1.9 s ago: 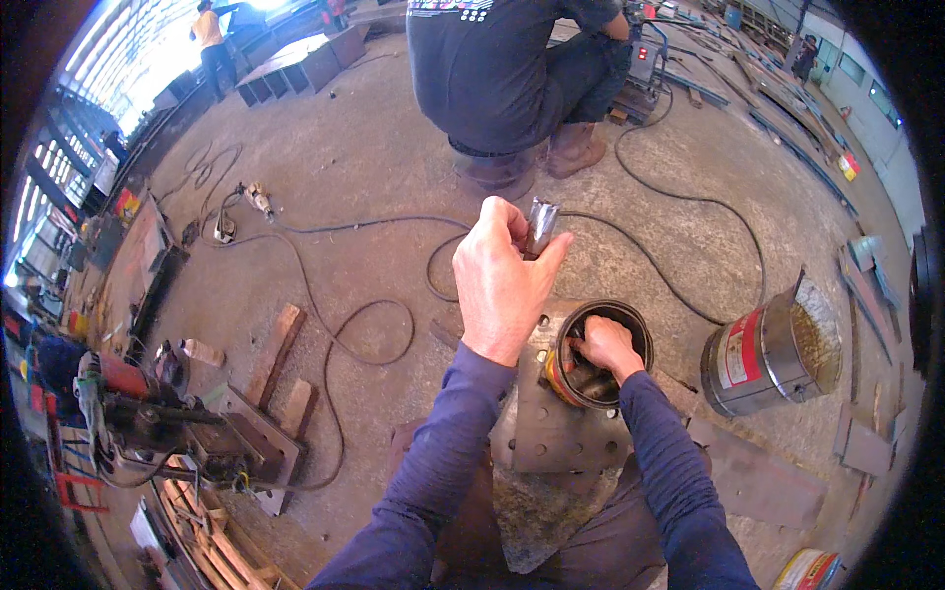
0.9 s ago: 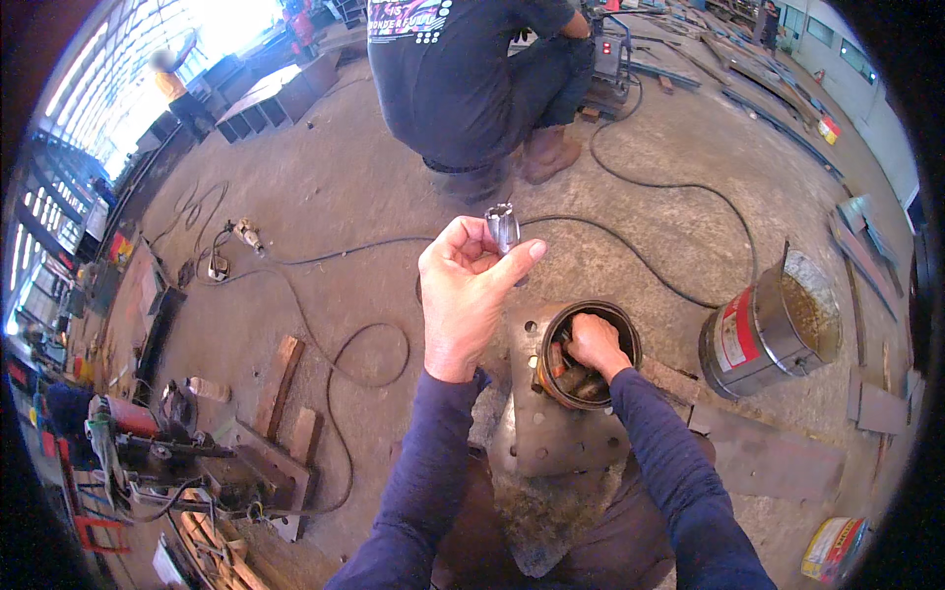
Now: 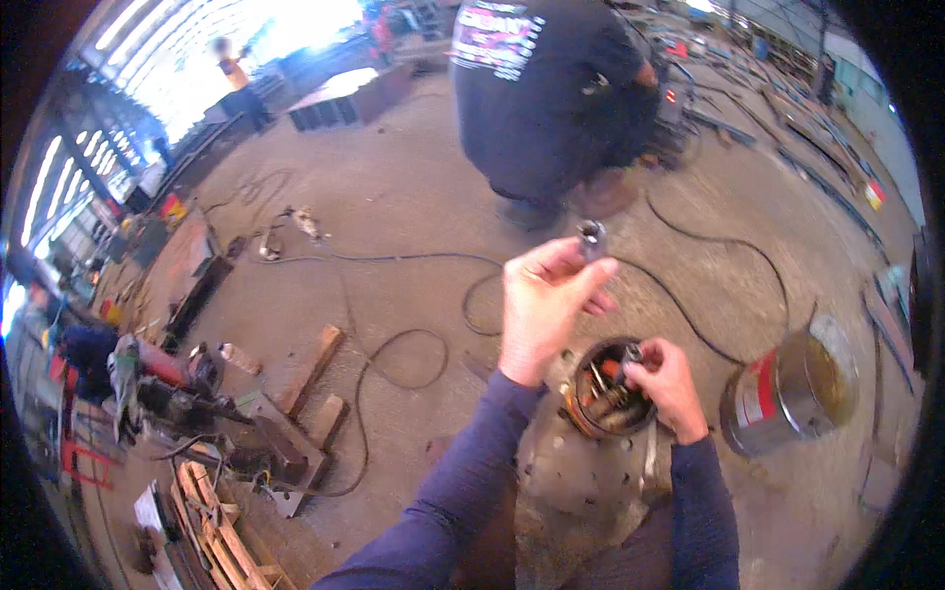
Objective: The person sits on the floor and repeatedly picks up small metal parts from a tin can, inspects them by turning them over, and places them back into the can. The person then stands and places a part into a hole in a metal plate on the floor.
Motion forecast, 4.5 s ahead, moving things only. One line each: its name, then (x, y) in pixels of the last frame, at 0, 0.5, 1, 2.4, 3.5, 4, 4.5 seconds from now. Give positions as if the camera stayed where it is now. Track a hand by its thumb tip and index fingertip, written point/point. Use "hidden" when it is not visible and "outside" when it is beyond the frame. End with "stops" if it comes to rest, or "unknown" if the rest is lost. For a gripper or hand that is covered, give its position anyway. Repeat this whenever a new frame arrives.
silver annular cutter: (592, 243) (646, 191) (665, 170) (651, 156) hidden hidden hidden
silver annular cutter: (632, 360) (630, 366) (634, 374) (627, 370) (727, 260) (724, 251) (686, 212)
left hand: (608, 263)/(600, 259) (652, 214)/(644, 205) (663, 183)/(668, 173) (644, 179)/(650, 160) (717, 295)/(711, 256) (720, 284)/(717, 264) (689, 233)/(683, 218)
right hand: (627, 367)/(636, 360) (629, 370)/(639, 359) (631, 379)/(641, 368) (625, 378)/(635, 366) (728, 265)/(740, 244) (718, 264)/(732, 253) (684, 297)/(682, 300)

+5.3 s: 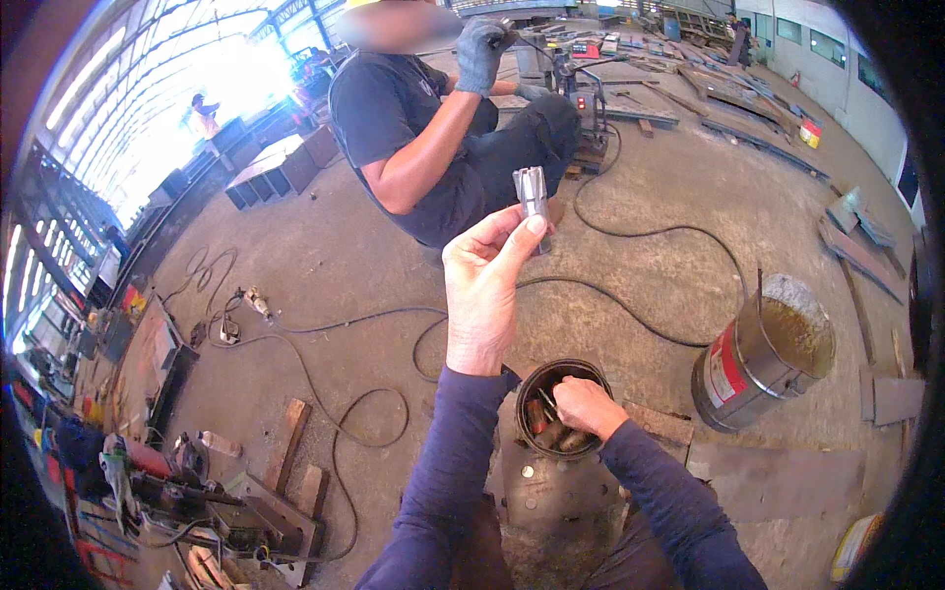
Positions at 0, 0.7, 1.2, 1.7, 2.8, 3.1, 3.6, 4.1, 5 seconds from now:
silver annular cutter: (533, 202) (510, 200) (546, 204) (528, 230) (549, 222) (535, 234) hidden hidden hidden
left hand: (539, 223)/(541, 206) (514, 220)/(518, 205) (543, 227)/(545, 215) (535, 252)/(535, 241) (550, 257)/(545, 248) (541, 260)/(531, 261) (518, 242)/(515, 240) (500, 310)/(506, 308) (505, 318)/(510, 321)
right hand: (562, 407)/(564, 403) (565, 404)/(566, 401) (566, 406)/(569, 402) (568, 405)/(569, 401) (561, 382)/(550, 368) (565, 388)/(567, 381) (577, 389)/(569, 376) (549, 399)/(556, 388) (549, 404)/(557, 393)

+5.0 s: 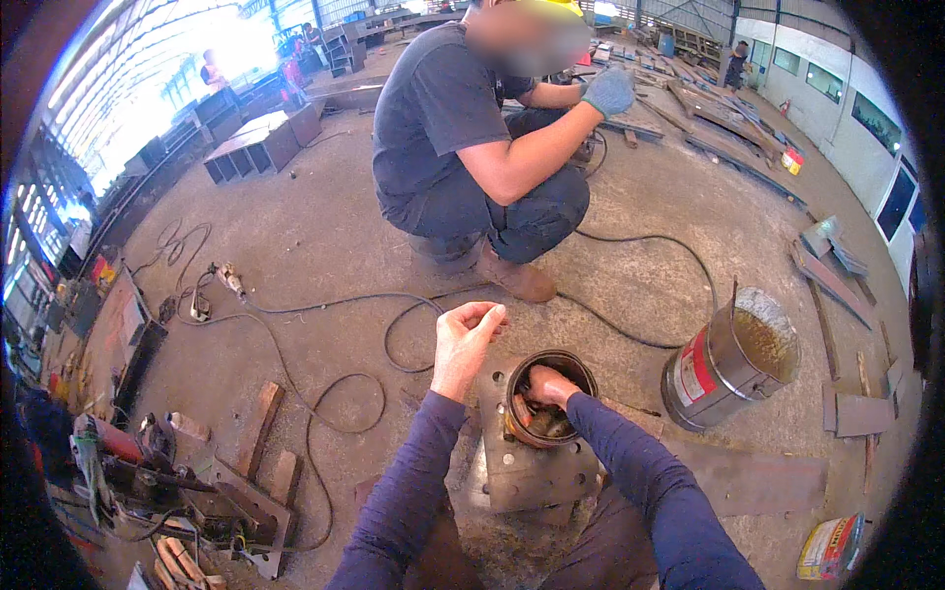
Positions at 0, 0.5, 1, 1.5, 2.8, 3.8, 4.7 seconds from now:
dark steel annular cutter: hidden (533, 380) (607, 314) (614, 314) (631, 317) (635, 296) (649, 347)
annular cutter with pilot pin: hidden hidden hidden hidden hidden (115, 360) (628, 242)
left hand: (501, 308)/(504, 311) (500, 298)/(501, 301) (596, 348)/(589, 319) (605, 339)/(605, 325) (86, 432)/(81, 446) (108, 374)/(109, 369) (612, 236)/(623, 237)
right hand: (525, 396)/(532, 386) (534, 394)/(540, 386) (604, 322)/(609, 308) (607, 331)/(612, 314) (619, 318)/(627, 319) (631, 300)/(634, 297) (646, 349)/(650, 348)

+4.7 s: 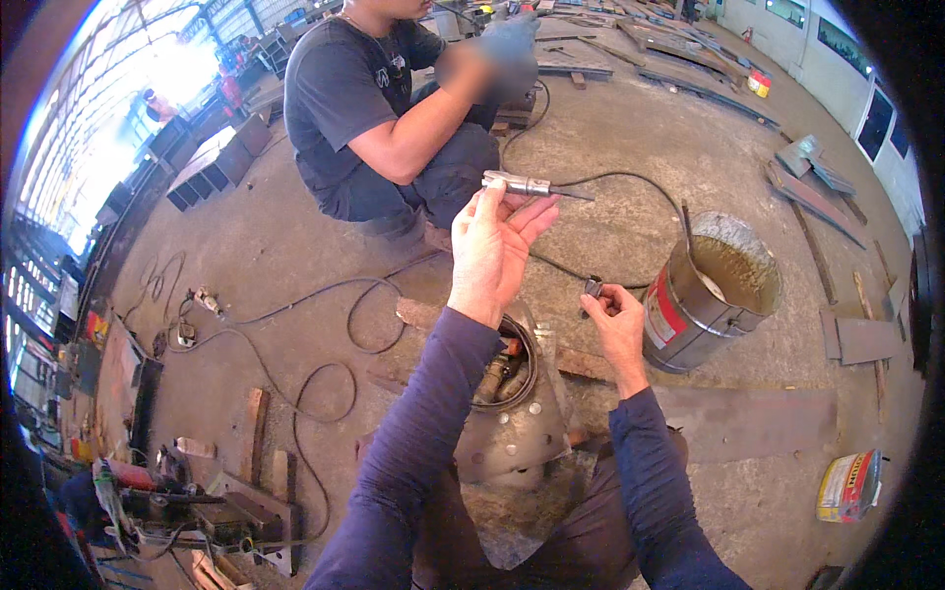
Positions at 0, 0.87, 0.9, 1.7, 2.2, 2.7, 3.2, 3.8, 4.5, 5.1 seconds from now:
dark steel annular cutter: (591, 292) (584, 276) (584, 273) (558, 292) (537, 294) (531, 300) (519, 301) (522, 304) (524, 304) (543, 168)
annular cutter with pilot pin: (517, 184) (539, 259) (537, 254) (479, 123) (446, 119) (401, 100) (391, 109) (420, 103) (455, 117) (388, 254)
left hand: (494, 181)/(511, 180) (533, 244)/(534, 245) (530, 241)/(532, 243) (482, 114)/(472, 104) (457, 112)/(438, 101) (417, 91)/(391, 87) (401, 96)/(382, 91) (418, 96)/(411, 85) (430, 103)/(457, 93) (375, 250)/(383, 235)
right hand: (586, 294)/(593, 293) (574, 276)/(581, 275) (573, 275)/(580, 275) (550, 296)/(560, 293) (530, 300)/(541, 299) (523, 306)/(535, 302) (513, 309)/(526, 306) (515, 313)/(528, 308) (517, 313)/(532, 307) (534, 174)/(542, 164)

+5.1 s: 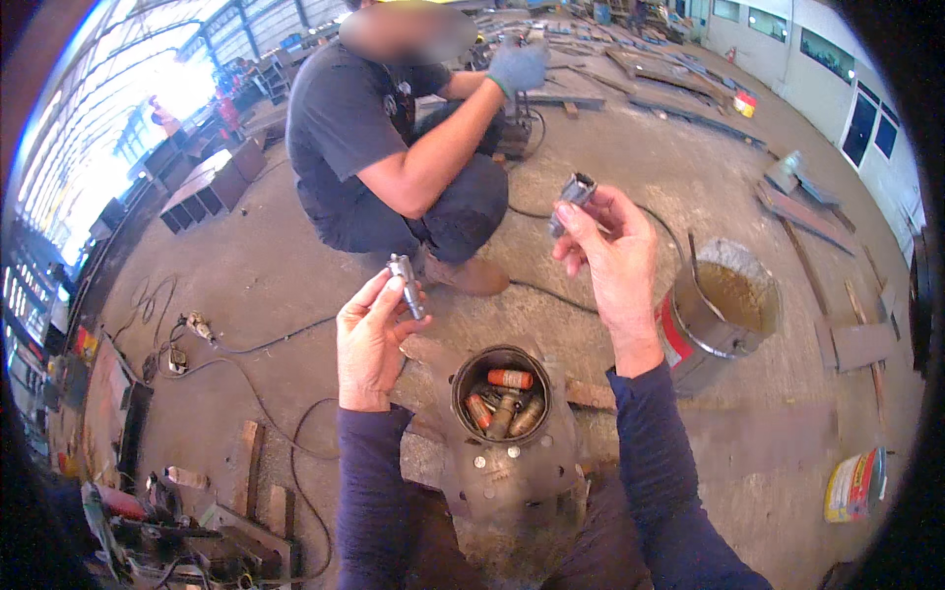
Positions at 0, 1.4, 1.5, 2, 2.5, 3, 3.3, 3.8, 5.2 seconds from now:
dark steel annular cutter: (571, 201) (604, 193) (605, 193) (592, 199) (597, 203) (592, 204) (590, 206) (587, 208) (594, 203)
annular cutter with pilot pin: (406, 286) (428, 292) (427, 293) (421, 298) (421, 296) (417, 295) (413, 294) (410, 295) (405, 294)
left hand: (393, 281)/(400, 266) (419, 290)/(422, 271) (417, 291)/(421, 272) (411, 295)/(415, 275) (412, 294)/(414, 275) (409, 294)/(412, 274) (401, 291)/(406, 275) (398, 293)/(402, 274) (390, 294)/(398, 273)
right hand: (565, 206)/(568, 197) (584, 199)/(615, 201) (582, 200)/(616, 201) (574, 207)/(611, 204) (582, 207)/(613, 203) (576, 208)/(608, 207) (574, 212)/(606, 210) (569, 217)/(603, 213) (577, 206)/(596, 204)

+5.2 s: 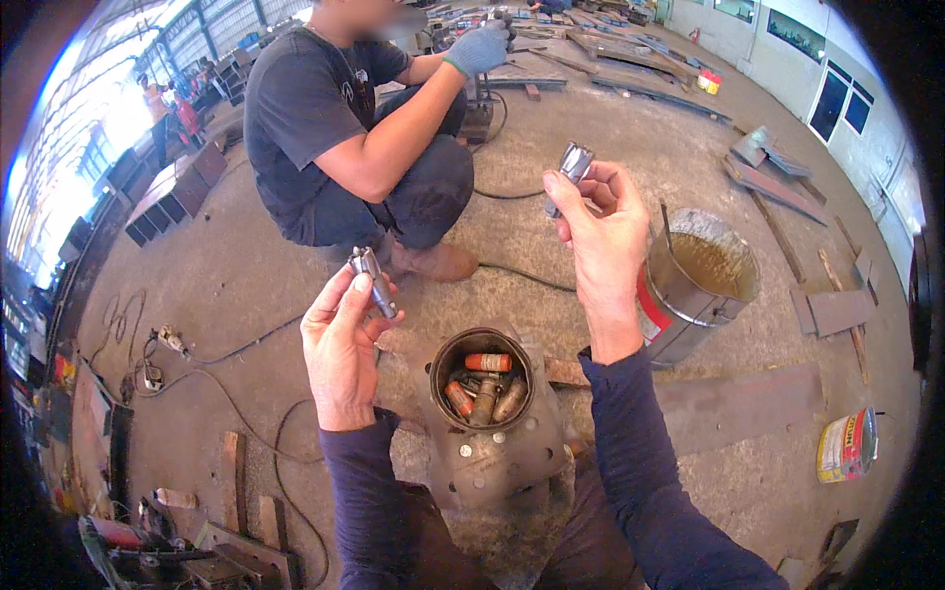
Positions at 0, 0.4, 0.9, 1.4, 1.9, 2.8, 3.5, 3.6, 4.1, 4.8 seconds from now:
dark steel annular cutter: (569, 174) (549, 163) (555, 163) (570, 163) (569, 168) (551, 214) hidden hidden hidden (528, 292)
annular cutter with pilot pin: (374, 282) (376, 285) (417, 294) (432, 300) (386, 286) (320, 293) (333, 305) (328, 313) (319, 319) (439, 332)
left hand: (359, 283)/(365, 260) (363, 285)/(366, 263) (393, 289)/(414, 264) (403, 292)/(430, 267) (363, 285)/(383, 262) (310, 297)/(316, 276) (309, 296)/(318, 278) (311, 290)/(316, 273) (302, 299)/(302, 285) (437, 334)/(440, 311)
right hand: (551, 177)/(570, 176) (535, 173)/(552, 159) (541, 174)/(567, 160) (555, 174)/(579, 164) (564, 173)/(574, 162) (545, 199)/(566, 180) (491, 384)/(494, 381) (498, 386)/(504, 385) (494, 383)/(499, 381) (508, 302)/(514, 293)

